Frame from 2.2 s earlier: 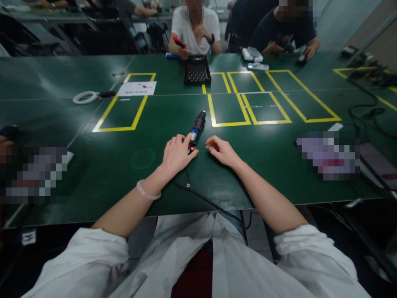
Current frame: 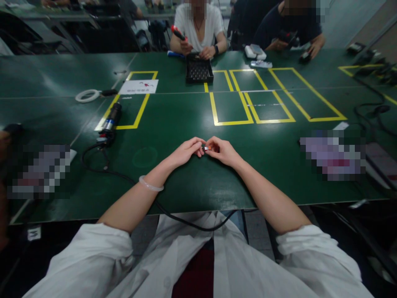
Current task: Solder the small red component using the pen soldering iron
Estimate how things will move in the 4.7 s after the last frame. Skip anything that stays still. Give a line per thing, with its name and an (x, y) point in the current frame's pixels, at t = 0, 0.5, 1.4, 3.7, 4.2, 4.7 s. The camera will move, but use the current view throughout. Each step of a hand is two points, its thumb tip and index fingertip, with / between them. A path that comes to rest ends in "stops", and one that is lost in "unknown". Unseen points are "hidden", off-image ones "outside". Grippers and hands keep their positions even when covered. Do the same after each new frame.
black and blue corded pen tool: (110, 124) (110, 124) (110, 124) (110, 124) (148, 127) (199, 131)
left hand: (203, 143)/(206, 145) (206, 150)/(204, 150) (205, 152)/(203, 148) (115, 143)/(108, 135) unknown

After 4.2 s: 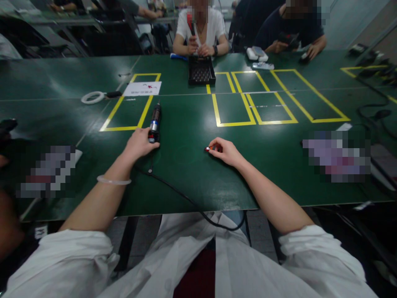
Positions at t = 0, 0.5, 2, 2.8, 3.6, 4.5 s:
black and blue corded pen tool: (148, 127) (203, 131) (179, 127) (112, 121) stops
small red component: (207, 150) (209, 149) (173, 144) hidden hidden (205, 151)

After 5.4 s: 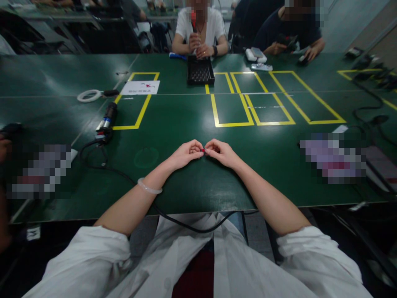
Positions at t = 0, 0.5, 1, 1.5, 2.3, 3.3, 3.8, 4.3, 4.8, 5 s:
black and blue corded pen tool: (107, 123) (107, 123) (107, 123) (107, 123) (107, 123) (126, 122) (187, 129) (208, 134) (210, 133) (211, 130)
left hand: (205, 155)/(203, 151) (205, 155)/(202, 150) (205, 156)/(202, 150) (205, 155)/(202, 150) (155, 134)/(152, 125) (139, 139)/(129, 128) (191, 149)/(187, 132) (204, 156)/(203, 140) stops

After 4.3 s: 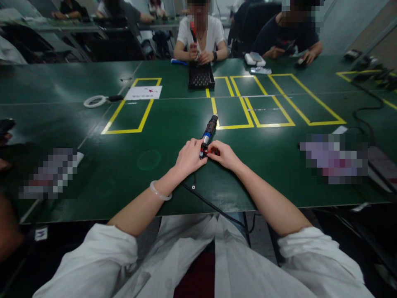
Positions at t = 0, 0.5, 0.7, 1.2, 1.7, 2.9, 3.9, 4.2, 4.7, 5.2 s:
black and blue corded pen tool: (208, 137) (209, 136) (210, 133) (210, 132) (209, 131) (110, 124) stops
small red component: (208, 153) (207, 153) (206, 152) (206, 151) (205, 150) hidden (175, 139) (203, 151) stops
left hand: (205, 157)/(204, 142) (206, 157)/(204, 140) (207, 156)/(205, 139) (207, 153)/(204, 138) (207, 152)/(205, 137) (115, 135)/(104, 131) (177, 136)/(176, 136) (206, 153)/(209, 142) (205, 149)/(204, 154) (207, 155)/(203, 152)

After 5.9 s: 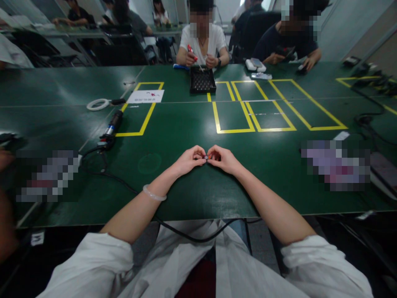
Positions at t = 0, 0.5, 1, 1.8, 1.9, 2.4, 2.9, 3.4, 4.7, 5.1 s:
black and blue corded pen tool: (111, 130) (111, 130) (111, 130) (138, 131) (150, 132) (200, 138) (207, 143) stops

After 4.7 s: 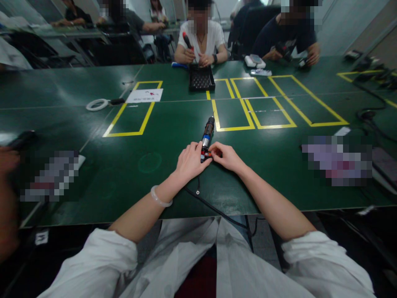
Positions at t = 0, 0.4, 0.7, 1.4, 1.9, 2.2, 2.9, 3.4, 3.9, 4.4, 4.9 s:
black and blue corded pen tool: (207, 140) (204, 139) (183, 138) (119, 130) stops
small red component: (208, 154) (203, 154) (180, 154) (168, 146) (160, 140) (155, 136) (206, 155) stops
left hand: (210, 159)/(203, 145) (205, 157)/(200, 142) (183, 156)/(177, 141) (122, 144)/(110, 137) (117, 142)/(108, 141) (155, 139)/(154, 137) (206, 151)/(209, 148) (208, 155)/(207, 156) (208, 158)/(206, 155) stops

